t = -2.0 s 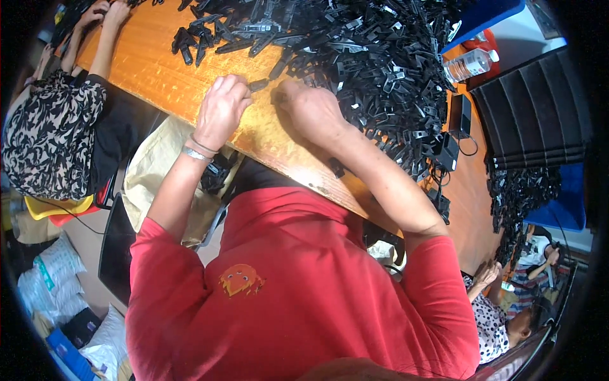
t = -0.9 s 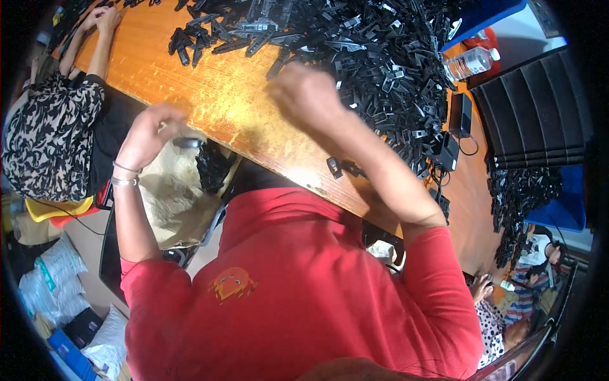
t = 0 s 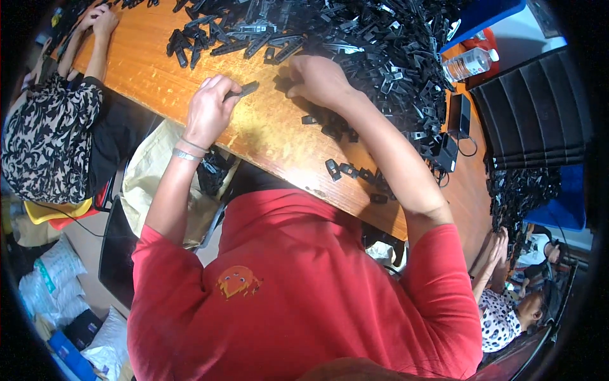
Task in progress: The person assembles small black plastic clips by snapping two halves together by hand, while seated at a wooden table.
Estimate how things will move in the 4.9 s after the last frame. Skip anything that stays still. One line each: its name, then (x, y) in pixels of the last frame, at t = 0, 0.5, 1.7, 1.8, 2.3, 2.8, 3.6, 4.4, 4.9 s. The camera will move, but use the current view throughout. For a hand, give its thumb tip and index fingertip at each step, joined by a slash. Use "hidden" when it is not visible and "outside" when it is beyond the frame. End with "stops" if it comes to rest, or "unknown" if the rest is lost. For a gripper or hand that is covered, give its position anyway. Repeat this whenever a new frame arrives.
black plastic clip half: (229, 48) (229, 48) (235, 46) (237, 50) (242, 92) (235, 92) (229, 89) hidden hidden
small black clip piece: hidden hidden hidden hidden (262, 100) (254, 113) (238, 89) hidden hidden
left hand: (234, 98)/(234, 90) (227, 102)/(223, 93) (231, 52)/(230, 42) (230, 53)/(228, 46) (234, 98)/(232, 94) (247, 123)/(242, 123) (228, 95)/(223, 88) (265, 53)/(259, 39) (251, 61)/(247, 56)
right hand: (291, 95)/(297, 78) (255, 100)/(254, 87) (275, 94)/(276, 93) (274, 97)/(271, 96) (266, 98)/(261, 90) (255, 113)/(250, 100) (242, 95)/(242, 86) (298, 92)/(303, 89) (298, 90)/(298, 81)

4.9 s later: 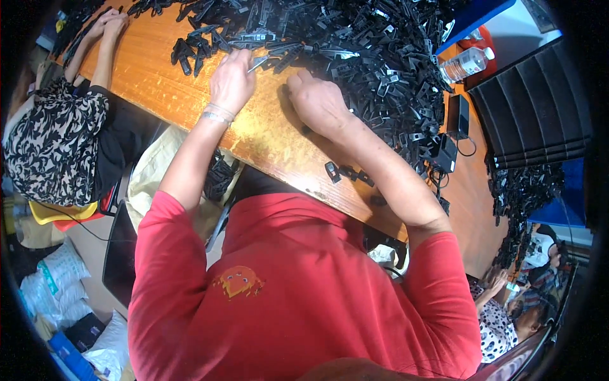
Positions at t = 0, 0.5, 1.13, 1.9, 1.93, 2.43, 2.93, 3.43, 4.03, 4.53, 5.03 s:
black plastic clip half: (257, 63) (244, 97) (229, 112) hidden hidden hidden hidden hidden hidden hidden hidden
black plastic clip half: hidden hidden hidden (284, 62) (284, 62) (289, 59) (256, 104) (245, 114) (234, 123) hidden hidden
small black clip piece: hidden hidden hidden hidden hidden hidden hidden (258, 107) (243, 121) hidden hidden
left hand: (251, 69)/(247, 64) (240, 106)/(246, 99) (227, 119)/(223, 107) (202, 123)/(203, 109) (213, 111)/(214, 97) (280, 70)/(279, 59) (244, 115)/(246, 106) (240, 124)/(233, 117) (229, 130)/(224, 123) (219, 100)/(219, 92) (281, 93)/(282, 81)
right hand: (296, 96)/(296, 88) (280, 123)/(278, 116) (252, 117)/(254, 108) (279, 109)/(286, 102) (285, 106)/(292, 101) (282, 115)/(280, 108) (290, 114)/(290, 107) (264, 112)/(262, 101) (252, 123)/(248, 116) (255, 91)/(256, 86) (312, 92)/(310, 88)

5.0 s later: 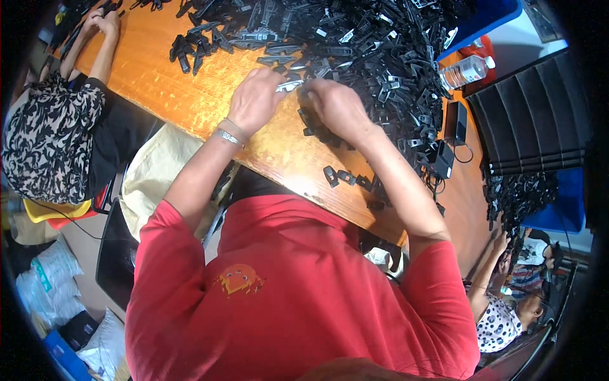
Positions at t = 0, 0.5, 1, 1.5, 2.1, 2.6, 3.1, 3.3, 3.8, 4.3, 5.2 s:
black plastic clip half: (289, 86) (265, 91) (236, 112) (234, 112) (231, 112) (170, 175) hidden hidden hidden hidden hidden
black plastic clip half: hidden hidden (198, 62) (198, 62) (198, 62) (198, 62) (199, 60) (208, 79) (222, 107) (221, 106) hidden
black plastic clip half: hidden hidden hidden hidden hidden hidden (272, 60) (272, 60) (272, 60) (272, 60) (291, 61)
small black clip piece: hidden hidden (254, 111) (250, 109) (241, 110) hidden hidden hidden hidden hidden hidden
left hand: (282, 95)/(283, 83) (262, 109)/(254, 94) (240, 119)/(233, 107) (238, 120)/(231, 109) (237, 119)/(230, 111) (173, 116)/(169, 106) (201, 69)/(198, 53) (207, 93)/(206, 77) (223, 113)/(221, 99) (225, 113)/(221, 105) (282, 62)/(278, 59)
right hand: (313, 96)/(312, 91) (303, 105)/(301, 101) (262, 113)/(265, 102) (259, 116)/(257, 103) (246, 115)/(245, 106) (281, 81)/(278, 77) (277, 92)/(267, 85) (269, 115)/(265, 107) (246, 110)/(246, 100) (237, 108)/(234, 99) (289, 96)/(285, 91)

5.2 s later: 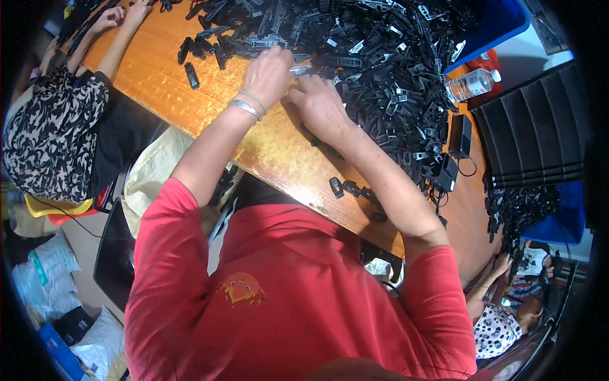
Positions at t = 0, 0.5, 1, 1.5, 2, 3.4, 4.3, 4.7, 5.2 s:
black plastic clip half: (299, 70) (261, 75) (247, 112) (240, 117) (214, 139) hidden hidden hidden hidden
black plastic clip half: hidden (292, 58) (292, 58) (292, 58) (292, 58) (262, 116) (250, 122) hidden hidden
black plastic clip half: (191, 75) (191, 75) (191, 75) (191, 75) (191, 75) (191, 75) (191, 75) (191, 75) (208, 90)
small black clip piece: hidden hidden hidden (257, 114) (224, 139) hidden hidden hidden hidden
small black clip piece: hidden hidden hidden hidden hidden hidden hidden (316, 148) (290, 123)
left hand: (289, 70)/(285, 67) (265, 91)/(256, 68) (245, 118)/(240, 109) (240, 125)/(236, 114) (197, 144)/(199, 132) (252, 125)/(247, 117) (245, 129)/(240, 120) (171, 119)/(174, 101) (208, 90)/(206, 82)
right hand: (295, 106)/(291, 100) (282, 126)/(279, 120) (296, 115)/(295, 110) (265, 119)/(263, 107) (271, 130)/(269, 123) (302, 124)/(305, 119) (266, 127)/(262, 119) (320, 158)/(312, 141) (285, 131)/(284, 120)

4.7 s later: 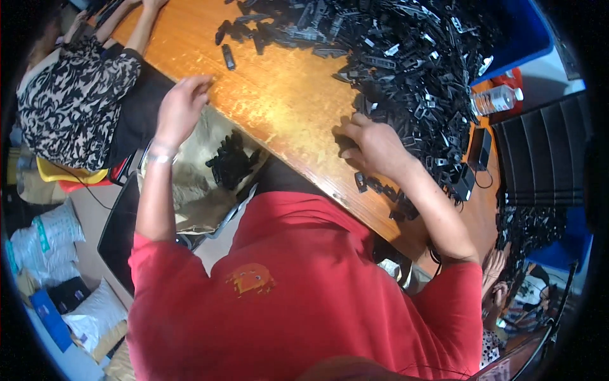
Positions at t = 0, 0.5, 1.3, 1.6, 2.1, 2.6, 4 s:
black plastic clip half: (228, 57) (246, 72) (266, 98) (261, 99) hidden hidden hidden
black plastic clip half: hidden hidden hidden hidden (288, 44) (296, 52) (270, 110)
small black clip piece: (344, 141) (323, 114) (284, 98) (270, 99) hidden hidden hidden
small black clip piece: hidden hidden hidden hidden hidden (313, 102) (280, 112)
left hand: (203, 97)/(207, 80) (242, 74)/(241, 66) (265, 106)/(260, 96) (261, 107)/(256, 100) (263, 57)/(272, 41) (291, 61)/(291, 51) (255, 116)/(253, 108)
right hand: (347, 152)/(341, 134) (317, 121)/(316, 110) (295, 104)/(291, 95) (277, 104)/(275, 99) (341, 85)/(335, 78) (308, 114)/(318, 103) (291, 121)/(290, 113)

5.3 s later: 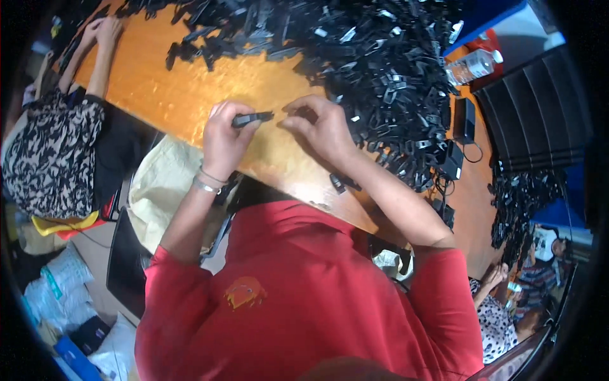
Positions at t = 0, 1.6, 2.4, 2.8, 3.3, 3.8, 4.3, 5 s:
black plastic clip half: (283, 53) (283, 53) (248, 89) (252, 99) (249, 103) hidden hidden hidden
black plastic clip half: hidden hidden hidden hidden hidden hidden (304, 58) (259, 111)
small black clip piece: hidden hidden (287, 108) (282, 109) (267, 100) hidden hidden hidden
left hand: (254, 124)/(249, 111) (251, 82)/(257, 67) (240, 92)/(236, 84) (242, 100)/(244, 90) (249, 108)/(246, 99) (191, 140)/(199, 122) (300, 65)/(302, 54) (252, 121)/(252, 106)
right hand: (284, 127)/(293, 114) (301, 78)/(303, 76) (280, 115)/(283, 100) (286, 118)/(288, 110) (266, 108)/(268, 96) (293, 120)/(297, 113) (302, 119)/(305, 115) (287, 122)/(288, 108)

